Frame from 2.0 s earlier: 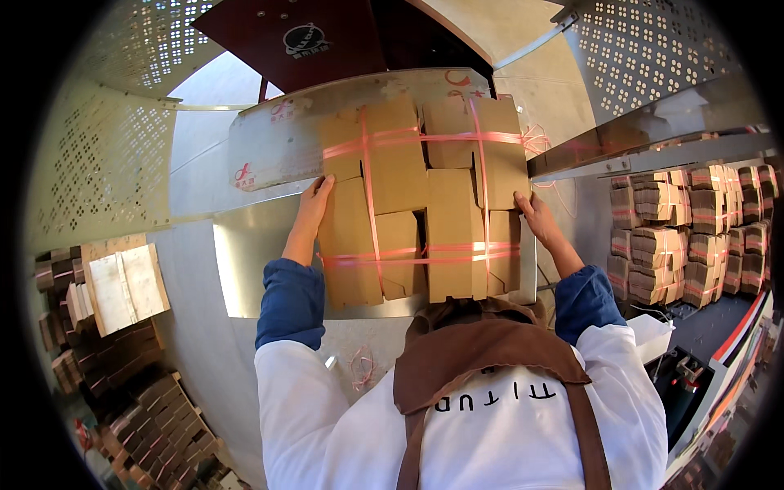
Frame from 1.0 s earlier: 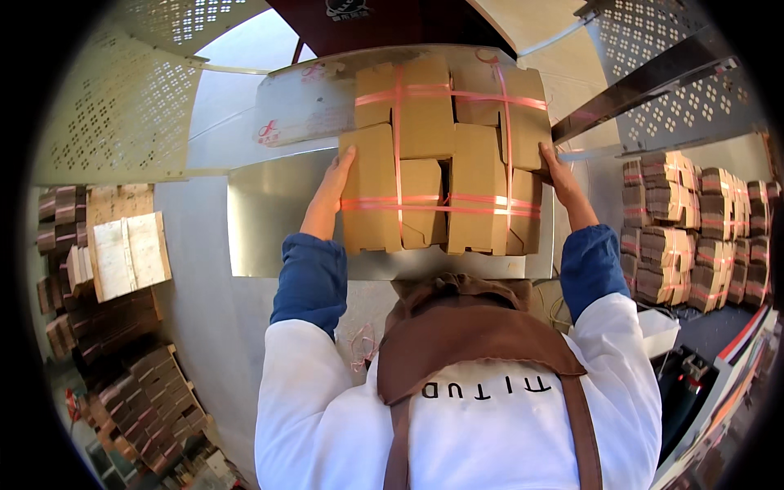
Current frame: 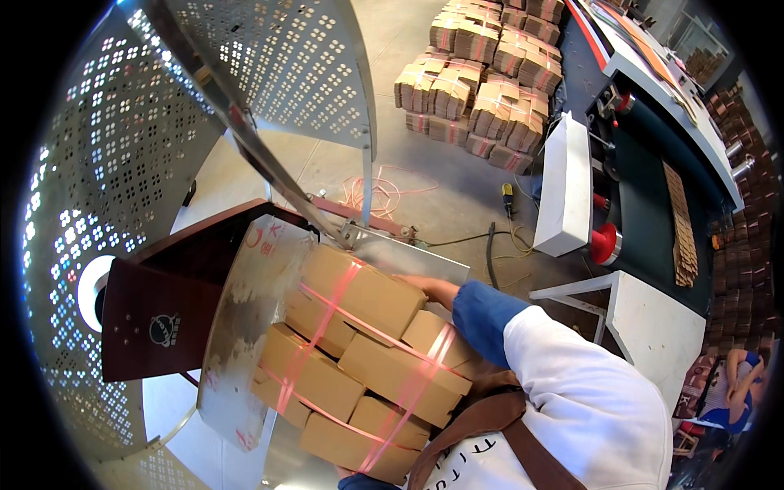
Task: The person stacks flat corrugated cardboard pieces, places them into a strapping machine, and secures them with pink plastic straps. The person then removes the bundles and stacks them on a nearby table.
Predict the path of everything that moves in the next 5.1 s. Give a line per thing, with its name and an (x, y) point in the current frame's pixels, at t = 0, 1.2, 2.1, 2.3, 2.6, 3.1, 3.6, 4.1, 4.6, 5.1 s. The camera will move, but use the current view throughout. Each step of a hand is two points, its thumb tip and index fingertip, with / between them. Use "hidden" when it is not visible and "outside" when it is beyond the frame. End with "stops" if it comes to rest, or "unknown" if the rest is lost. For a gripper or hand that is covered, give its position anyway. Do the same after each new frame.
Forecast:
large cardboard bundle with crossed pink straps: (361, 361) (521, 111) (480, 52) (490, 60) (500, 73) (518, 73) (524, 70) (519, 78) stops
left hand: (309, 396)/(322, 386) (412, 151)/(421, 165) (414, 59)/(416, 71) (436, 57)/(437, 68) (482, 73)/(481, 83) (516, 77)/(510, 78) (519, 72)/(517, 69) (480, 85)/(467, 87) (441, 90)/(436, 97) (434, 90)/(429, 98)
right hand: (389, 275)/(384, 291) (568, 127)/(552, 135) (521, 123)/(510, 125) (514, 133)/(505, 133) (510, 142)/(502, 142) (514, 143)/(508, 142) (516, 142)/(511, 139) (533, 142)/(524, 143) (490, 169)/(482, 175) (480, 165)/(474, 175)

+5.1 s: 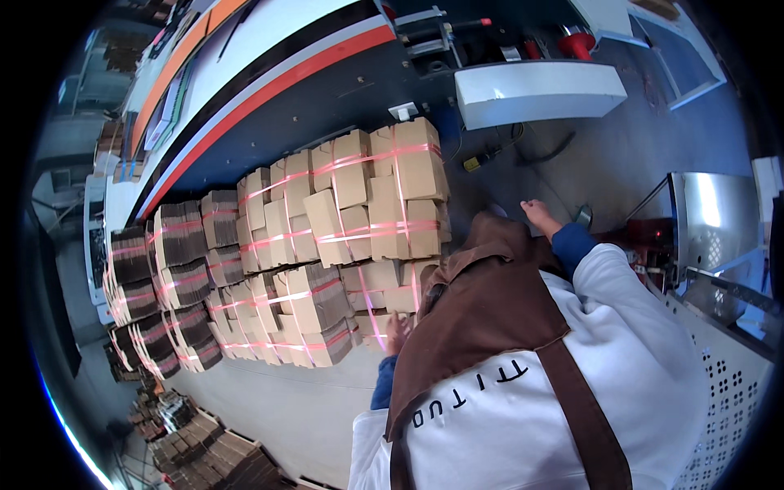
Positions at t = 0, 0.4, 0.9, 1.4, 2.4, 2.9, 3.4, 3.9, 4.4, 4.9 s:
left hand: (393, 310)/(400, 312) (395, 274)/(409, 283) (434, 248)/(439, 260) (468, 186)/(469, 196) (594, 60)/(584, 67) (607, 47)/(597, 50) (621, 10)/(604, 3) (631, 6)/outside (636, 6)/outside (647, 5)/outside
right hand: (519, 201)/(526, 206) (555, 181)/(558, 186) (616, 178)/(614, 184) (605, 177)/(604, 185) (652, 144)/(652, 148) (637, 56)/(633, 56) (673, 17)/(676, 20) outside/(648, 2) (653, 6)/(647, 5) outside

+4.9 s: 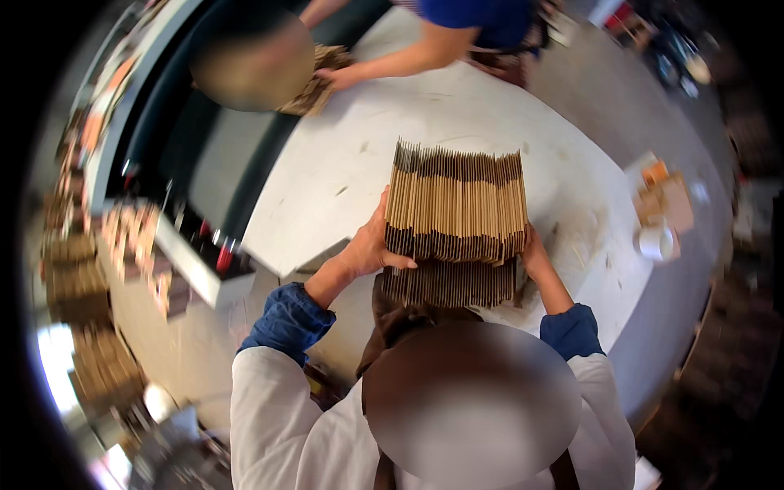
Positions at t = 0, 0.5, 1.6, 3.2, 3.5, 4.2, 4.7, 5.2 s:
small stack of flat cardboard pieces: (454, 224) (312, 334) (305, 430) (275, 427) (275, 422) (274, 418) (273, 434) (271, 437)
left hand: (412, 272)/(397, 190) (304, 385)/(275, 358) (309, 455)/(324, 444) (292, 426)/(299, 436) (288, 423)/(296, 434) (290, 420)/(299, 438) (287, 437)/(293, 447) (285, 440)/(292, 452)
right hand: (520, 220)/(511, 212) (308, 284)/(315, 280) (270, 429)/(281, 406) (260, 415)/(248, 408) (262, 404)/(249, 397) (264, 398)/(251, 393) (262, 412)/(252, 410) (260, 415)/(250, 411)

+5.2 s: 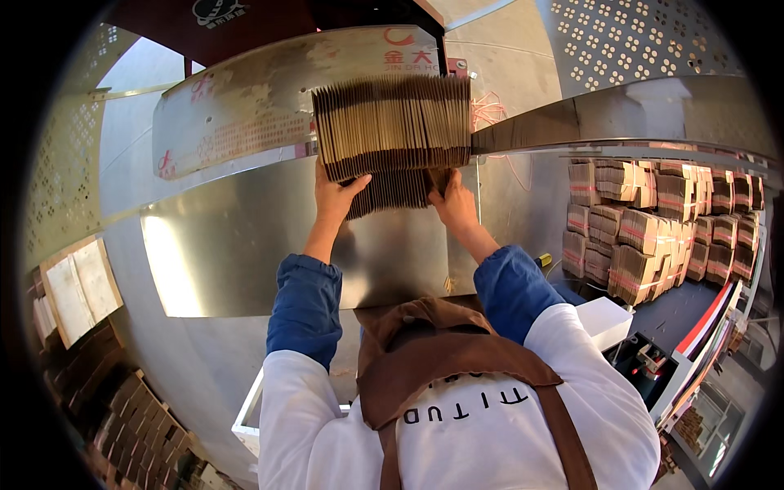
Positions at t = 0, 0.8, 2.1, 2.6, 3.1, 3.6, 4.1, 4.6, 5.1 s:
small stack of flat cardboard pieces: (392, 142) (402, 132) (402, 131) (403, 130) (404, 132) (386, 238) (284, 264) (180, 264) (180, 264)
left hand: (366, 179)/(339, 153) (372, 173)/(335, 144) (375, 170)/(340, 139) (377, 169)/(343, 139) (377, 167)/(342, 137) (378, 275)/(334, 258) (303, 302)/(268, 303) (233, 333)/(232, 335) (409, 373)/(420, 370)
right hand: (434, 190)/(453, 173) (433, 193)/(454, 179) (434, 191)/(455, 173) (435, 191)/(455, 176) (437, 187)/(457, 168) (438, 257)/(450, 230) (341, 259)/(339, 226) (224, 240)/(225, 220) (283, 252)/(289, 249)

